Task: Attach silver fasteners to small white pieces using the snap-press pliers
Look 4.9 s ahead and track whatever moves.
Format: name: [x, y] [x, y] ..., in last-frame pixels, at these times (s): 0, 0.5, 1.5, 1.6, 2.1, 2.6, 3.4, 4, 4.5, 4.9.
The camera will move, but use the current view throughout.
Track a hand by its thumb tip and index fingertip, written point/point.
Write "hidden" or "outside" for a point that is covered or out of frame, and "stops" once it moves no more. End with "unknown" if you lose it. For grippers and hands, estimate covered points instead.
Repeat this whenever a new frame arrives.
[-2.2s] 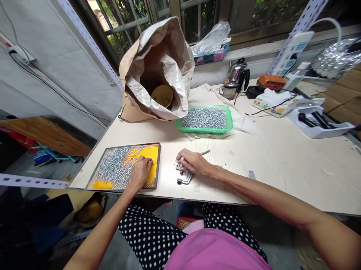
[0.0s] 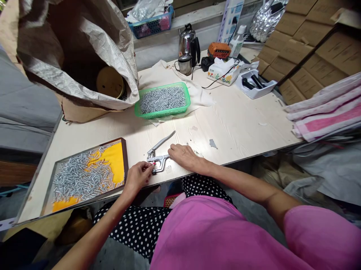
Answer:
silver snap-press pliers: [160, 157] [158, 155] [160, 156] [160, 156] [160, 157] [160, 157] [170, 151] [160, 150] [154, 160] [155, 150]
left hand: [153, 165]/[151, 169] [175, 166]/[178, 165] [158, 165]/[152, 171] [158, 165]/[152, 170] [160, 167]/[153, 171] [158, 165]/[150, 174] [172, 155]/[171, 148] [176, 164]/[175, 150] [180, 168]/[179, 157] [139, 176]/[144, 173]
right hand: [171, 154]/[170, 155] [166, 136]/[166, 139] [165, 134]/[164, 139] [165, 134]/[164, 139] [172, 159]/[161, 139] [172, 157]/[170, 143] [174, 156]/[175, 148] [172, 146]/[173, 140] [152, 158]/[151, 157] [142, 168]/[145, 169]

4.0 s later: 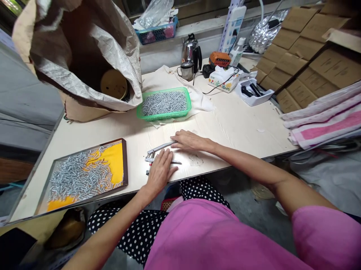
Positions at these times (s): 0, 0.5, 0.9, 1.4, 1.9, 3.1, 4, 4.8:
silver snap-press pliers: [160, 152] [153, 161] [154, 152] [153, 162] [157, 158] [160, 159] [159, 159] [170, 153]
left hand: [175, 166]/[174, 153] [179, 170]/[178, 160] [138, 177]/[143, 174] [102, 165]/[104, 170] [145, 166]/[147, 167] [157, 166]/[151, 171] [153, 166]/[149, 170] [171, 156]/[170, 152]
right hand: [172, 148]/[173, 143] [151, 160]/[150, 159] [141, 170]/[144, 170] [158, 110]/[155, 103] [169, 161]/[169, 162] [173, 159]/[170, 162] [170, 160]/[161, 147] [174, 156]/[175, 151]

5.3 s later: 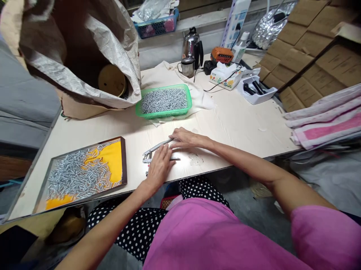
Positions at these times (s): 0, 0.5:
silver snap-press pliers: [157, 151] [152, 166]
left hand: [174, 160]/[173, 148] [184, 171]/[182, 160]
right hand: [171, 149]/[170, 141] [150, 162]/[151, 163]

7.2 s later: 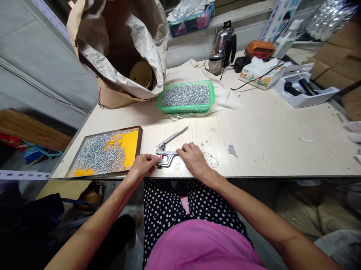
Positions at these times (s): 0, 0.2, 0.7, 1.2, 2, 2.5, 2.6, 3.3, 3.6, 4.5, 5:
silver snap-press pliers: [169, 152] [169, 152] [169, 152] [168, 154] [168, 153] [169, 153] [175, 152] [180, 151] [171, 151] [162, 153] [166, 159]
left hand: [164, 158]/[159, 163] [166, 159]/[159, 164] [166, 159]/[159, 164] [168, 165]/[157, 166] [168, 165]/[158, 166] [168, 160]/[165, 155] [174, 161]/[173, 148] [182, 153]/[180, 153] [185, 161]/[186, 151] [137, 170]/[143, 169] [121, 151]/[122, 153]
right hand: [181, 155]/[178, 154] [180, 155]/[178, 154] [180, 154]/[179, 154] [180, 155]/[179, 154] [180, 159]/[175, 136] [180, 158]/[182, 146] [180, 161]/[181, 147] [185, 152]/[187, 152] [186, 153]/[188, 145] [151, 164]/[154, 164] [174, 104]/[172, 96]

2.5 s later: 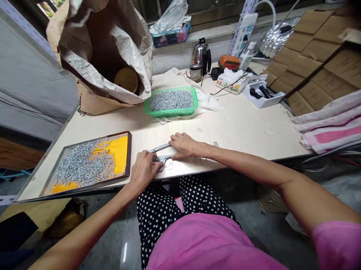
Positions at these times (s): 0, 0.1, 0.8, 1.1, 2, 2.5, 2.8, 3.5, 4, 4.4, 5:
silver snap-press pliers: [162, 154] [167, 153] [172, 152] [163, 153] [155, 155] [159, 160] [160, 159] [156, 160] [156, 160] [156, 160] [162, 156]
small silver fastener: hidden hidden hidden hidden hidden hidden hidden [133, 154] [114, 161] [108, 162] [151, 163]
left hand: [161, 161]/[157, 158] [167, 162]/[165, 150] [174, 154]/[172, 154] [177, 161]/[177, 152] [131, 174]/[136, 173] [110, 158]/[111, 161] [116, 157]/[116, 158] [135, 155]/[133, 155] [119, 164]/[118, 162] [114, 165]/[110, 164] [155, 161]/[150, 162]
right hand: [172, 159]/[173, 147] [173, 161]/[173, 148] [177, 153]/[178, 152] [178, 153]/[179, 146] [144, 167]/[147, 168] [163, 108]/[161, 101] [168, 166]/[169, 164] [147, 153]/[145, 150] [117, 158]/[117, 161] [109, 159]/[108, 163] [176, 157]/[175, 157]

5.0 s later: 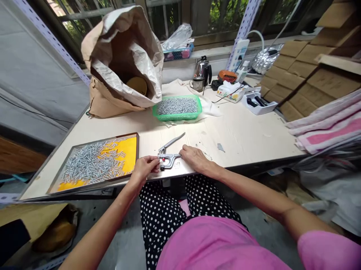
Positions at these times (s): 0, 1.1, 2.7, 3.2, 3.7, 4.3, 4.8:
small silver fastener: [160, 160] [164, 165] hidden [160, 161] [162, 166] stops
left hand: [165, 159]/[159, 161] [169, 165]/[162, 168] unknown
right hand: [183, 157]/[182, 157] [180, 159]/[177, 145] [180, 154]/[181, 158] [183, 157]/[183, 161] [184, 157]/[184, 162] [183, 158]/[182, 160] [182, 165]/[174, 143]

